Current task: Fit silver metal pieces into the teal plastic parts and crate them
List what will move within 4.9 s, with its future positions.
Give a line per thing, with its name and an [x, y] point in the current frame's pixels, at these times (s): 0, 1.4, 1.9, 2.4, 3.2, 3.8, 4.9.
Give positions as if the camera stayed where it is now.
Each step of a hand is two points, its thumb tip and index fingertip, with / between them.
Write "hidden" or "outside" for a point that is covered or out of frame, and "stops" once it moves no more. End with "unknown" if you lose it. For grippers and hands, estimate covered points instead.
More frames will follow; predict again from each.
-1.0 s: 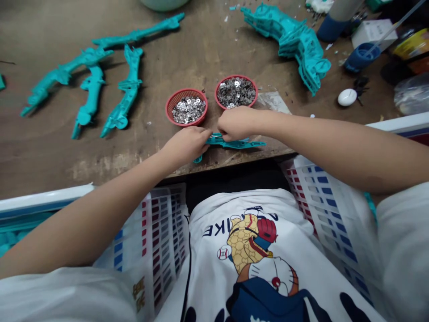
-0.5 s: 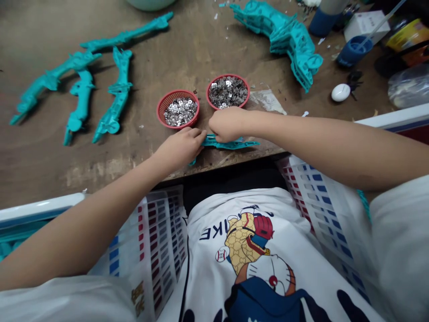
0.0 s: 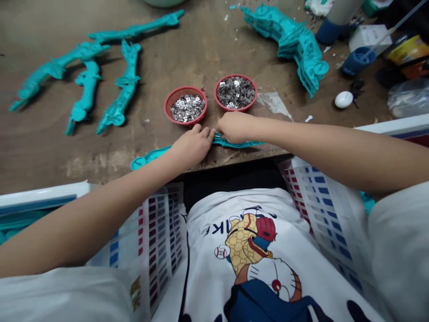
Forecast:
teal plastic bow-shaped part: [200, 143] hidden [202, 143] [199, 143] [202, 147] [198, 150] [250, 61]
thin metal rod: hidden [216, 118] [217, 113] hidden hidden hidden [233, 120]

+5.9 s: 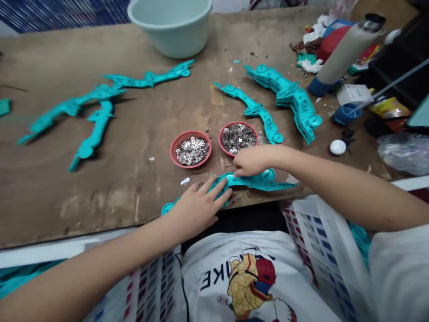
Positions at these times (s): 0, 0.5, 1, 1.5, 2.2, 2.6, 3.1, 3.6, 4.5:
teal plastic bow-shaped part: [221, 185] [224, 179] [219, 177] [219, 177] [219, 177] [216, 179] [214, 181] [213, 181] [207, 184]
thin metal rod: [233, 165] [238, 161] [244, 157] [243, 159] [243, 161] [236, 161] [234, 161] [234, 162] [225, 158]
left hand: [213, 213]/[229, 193] [216, 188]/[230, 185] [193, 157]/[200, 153] [194, 155]/[200, 154] [212, 159]/[223, 154] [215, 181]/[220, 186] [214, 180]/[223, 184] [214, 179]/[224, 182] [219, 164]/[218, 160]
right hand: [236, 173]/[241, 173] [237, 141]/[237, 141] [237, 128]/[235, 124] [243, 128]/[239, 127] [251, 166]/[247, 167] [247, 175]/[245, 172] [234, 175]/[236, 168] [234, 177]/[235, 169] [222, 174]/[225, 163]

